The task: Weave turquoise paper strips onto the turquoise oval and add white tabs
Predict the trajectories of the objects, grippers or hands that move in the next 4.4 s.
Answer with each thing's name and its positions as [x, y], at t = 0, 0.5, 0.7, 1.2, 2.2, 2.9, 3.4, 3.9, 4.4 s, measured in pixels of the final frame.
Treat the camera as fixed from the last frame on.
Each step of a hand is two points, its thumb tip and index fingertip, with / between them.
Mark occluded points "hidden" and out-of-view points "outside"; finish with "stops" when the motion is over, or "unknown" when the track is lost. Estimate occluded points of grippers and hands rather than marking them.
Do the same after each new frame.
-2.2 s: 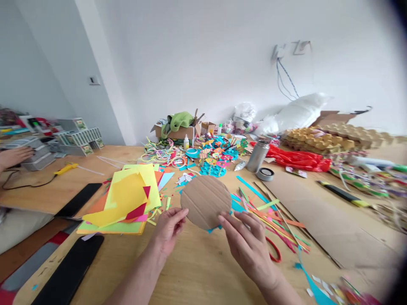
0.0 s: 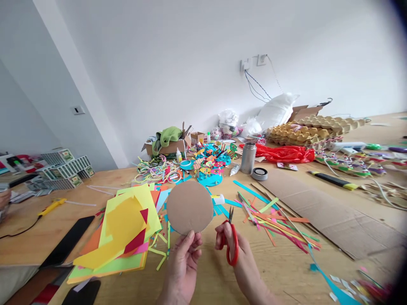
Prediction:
cardboard oval with turquoise woven paper: [189, 208] [190, 209] [191, 210] [192, 211] [196, 213] stops
red-handled scissors: [231, 237] [222, 245] [221, 248] [221, 247] [223, 245] [223, 245] [224, 243] [225, 241] [226, 239]
left hand: [193, 234]/[192, 232] [193, 237]/[193, 234] [195, 238]/[194, 235] [197, 239]/[197, 236] [203, 241]/[202, 238] [204, 241]/[202, 239] [197, 238]/[197, 235] [200, 235]/[197, 235] [201, 236]/[198, 236]
right hand: [223, 223]/[218, 236] [215, 229]/[211, 243] [212, 234]/[212, 249] [212, 236]/[209, 250] [218, 231]/[208, 242] [214, 231]/[212, 243] [216, 228]/[214, 244] stops

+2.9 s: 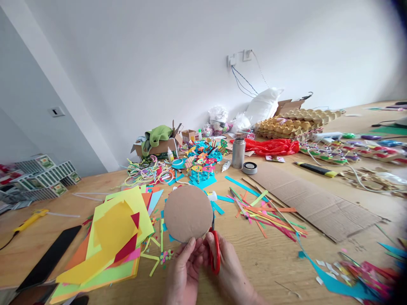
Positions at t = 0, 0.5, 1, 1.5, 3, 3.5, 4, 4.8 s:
red-handled scissors: [215, 245] [216, 242] [217, 240] [219, 238] [218, 238] [220, 236] stops
left hand: [197, 241]/[195, 239] [190, 239]/[190, 236] [192, 236]/[190, 236] [193, 237]/[190, 237] [190, 235]/[187, 241] [187, 233]/[182, 241] stops
right hand: [206, 231]/[205, 243] [208, 227]/[207, 243] [208, 224]/[208, 240] [209, 224]/[208, 240] [210, 224]/[209, 241] [211, 221]/[211, 238] stops

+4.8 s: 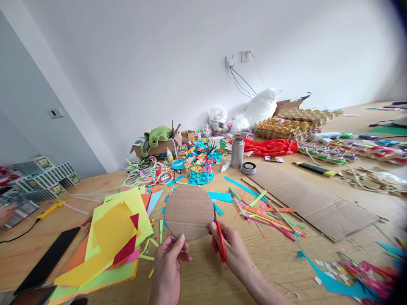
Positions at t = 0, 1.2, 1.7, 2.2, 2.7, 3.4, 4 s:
right hand: [210, 221]/[212, 238] [208, 223]/[216, 237] [209, 221]/[215, 235] [211, 221]/[214, 237] [212, 219]/[216, 235] stops

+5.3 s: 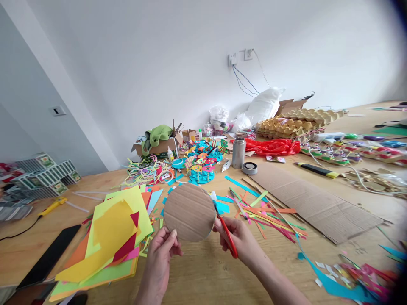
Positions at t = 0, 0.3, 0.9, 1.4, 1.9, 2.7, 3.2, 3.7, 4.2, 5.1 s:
cardboard oval with turquoise woven paper: [189, 213] [190, 214] [190, 214] [200, 223] [201, 233] [208, 207] [207, 204] [190, 200] [197, 203] [199, 205]
red-handled scissors: [225, 232] [225, 231] [225, 232] [239, 214] [234, 219] [245, 219] [244, 221] [229, 230] [227, 233] [229, 230]
left hand: [179, 230]/[174, 241] [180, 230]/[174, 240] [181, 231]/[175, 240] [185, 233]/[179, 245] [179, 227]/[176, 233] [225, 228]/[224, 244] [222, 221]/[217, 233] [204, 221]/[199, 236] [211, 225]/[205, 240] [214, 226]/[208, 241]
right hand: [213, 218]/[217, 235] [211, 220]/[218, 235] [212, 219]/[219, 235] [224, 210]/[228, 212] [219, 221]/[224, 218] [232, 211]/[237, 218] [229, 214]/[234, 220] [216, 217]/[218, 230] [213, 219]/[217, 235] [219, 214]/[221, 233]

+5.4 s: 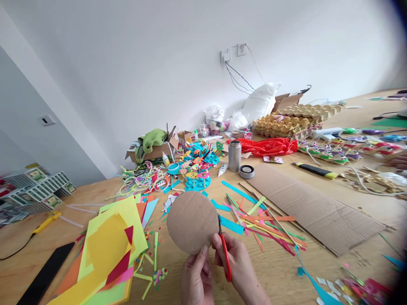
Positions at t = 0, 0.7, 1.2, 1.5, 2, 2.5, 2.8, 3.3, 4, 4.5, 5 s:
cardboard oval with turquoise woven paper: [193, 222] [193, 222] [193, 216] [189, 212] [192, 214] [192, 214] [194, 215] stops
red-handled scissors: [224, 249] [225, 249] [228, 243] [224, 246] [227, 245] stops
left hand: [207, 247]/[203, 258] [208, 247]/[203, 259] [202, 242]/[198, 256] [195, 238]/[191, 248] [197, 239]/[193, 249] [197, 239]/[193, 250] [198, 241]/[195, 252] stops
right hand: [212, 233]/[217, 251] [212, 234]/[216, 252] [217, 228]/[220, 245] [210, 233]/[218, 247] [213, 230]/[219, 246] [219, 224]/[219, 241] [214, 228]/[215, 245] [216, 228]/[219, 245] [216, 228]/[221, 246] [216, 229]/[221, 248] [216, 228]/[217, 247]

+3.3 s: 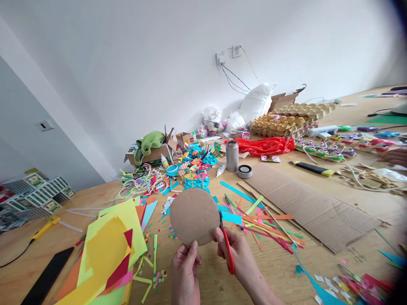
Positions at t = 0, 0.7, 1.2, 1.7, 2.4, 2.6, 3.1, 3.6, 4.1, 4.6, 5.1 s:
left hand: [200, 242]/[195, 255] [199, 242]/[196, 255] [199, 242]/[195, 256] [197, 242]/[194, 256] [198, 242]/[195, 255] [198, 242]/[194, 255] [197, 242]/[194, 254] [190, 238]/[188, 248] stops
right hand: [214, 228]/[217, 246] [214, 229]/[220, 246] [214, 229]/[219, 248] [213, 228]/[216, 247] [214, 226]/[217, 245] [214, 228]/[219, 247] [213, 227]/[220, 247] [215, 230]/[225, 246] [214, 229]/[223, 246] [214, 227]/[222, 245] [215, 227]/[225, 245]

